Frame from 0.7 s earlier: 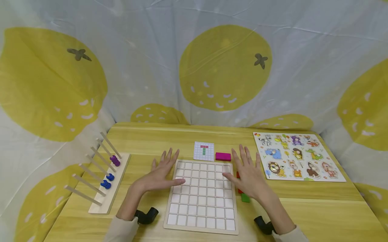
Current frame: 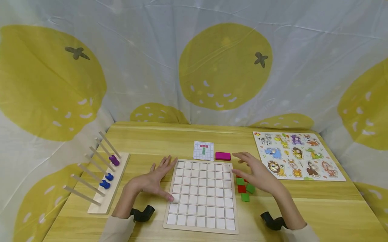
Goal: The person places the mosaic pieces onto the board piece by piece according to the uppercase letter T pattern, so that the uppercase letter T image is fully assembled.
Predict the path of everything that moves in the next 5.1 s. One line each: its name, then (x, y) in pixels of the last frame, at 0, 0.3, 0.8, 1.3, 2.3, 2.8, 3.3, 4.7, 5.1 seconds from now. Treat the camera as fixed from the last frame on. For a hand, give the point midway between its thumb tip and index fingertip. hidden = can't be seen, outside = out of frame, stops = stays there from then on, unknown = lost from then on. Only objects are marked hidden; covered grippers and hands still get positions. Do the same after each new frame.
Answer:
red square tile: hidden (247, 179) (247, 179) (247, 179) (247, 177) (248, 175) (248, 176) (216, 173) (212, 173)
right hand: (229, 163) (236, 168) (243, 178) (245, 179) (243, 178) (244, 176) (245, 177) (213, 174) (208, 174)

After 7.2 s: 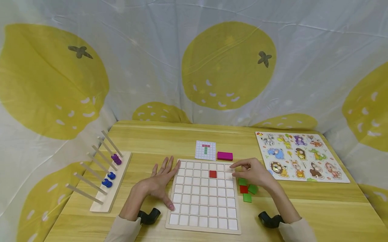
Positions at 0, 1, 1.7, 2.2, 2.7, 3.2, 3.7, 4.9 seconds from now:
red square tile: (242, 175) (242, 175) (242, 172) (243, 169) (243, 169) (243, 169) (243, 169) (212, 172)
right hand: (228, 173) (239, 175) (239, 172) (240, 168) (241, 171) (241, 171) (240, 170) (209, 175)

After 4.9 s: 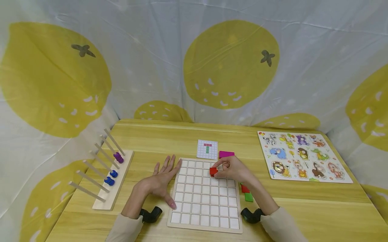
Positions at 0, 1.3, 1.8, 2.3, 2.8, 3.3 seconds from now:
right hand: (210, 174) (203, 175) (203, 175) (222, 173) (240, 180) (246, 176)

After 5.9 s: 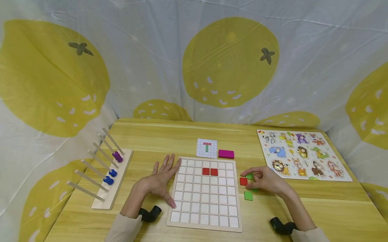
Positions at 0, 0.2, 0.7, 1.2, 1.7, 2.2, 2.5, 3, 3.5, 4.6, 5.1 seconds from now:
red square tile: (243, 182) (243, 182) (243, 181) (243, 182) (239, 175) (208, 169) (201, 170) stops
right hand: (240, 183) (241, 183) (240, 183) (240, 184) (235, 177) (205, 172) (197, 172) (195, 173) (195, 173) (194, 172) (223, 171)

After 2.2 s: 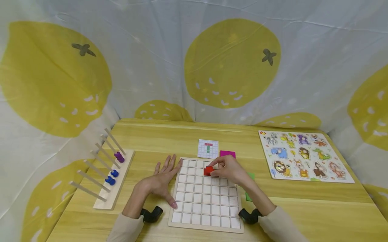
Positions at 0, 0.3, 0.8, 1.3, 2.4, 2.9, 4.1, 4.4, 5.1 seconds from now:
red square tile: (209, 169) (202, 171) stops
right hand: (206, 172) (198, 173) (196, 174) (196, 173) (196, 173) (225, 172) (247, 177) stops

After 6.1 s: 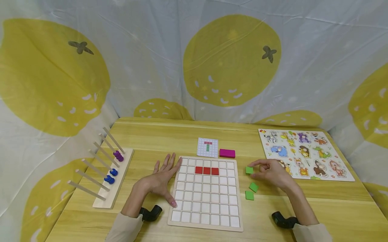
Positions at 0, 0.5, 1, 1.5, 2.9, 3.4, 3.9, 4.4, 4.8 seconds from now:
green square tile: (249, 170) (222, 174) (208, 177) stops
right hand: (246, 172) (219, 177) (205, 180) (204, 181) (243, 180) (251, 187) (251, 188) stops

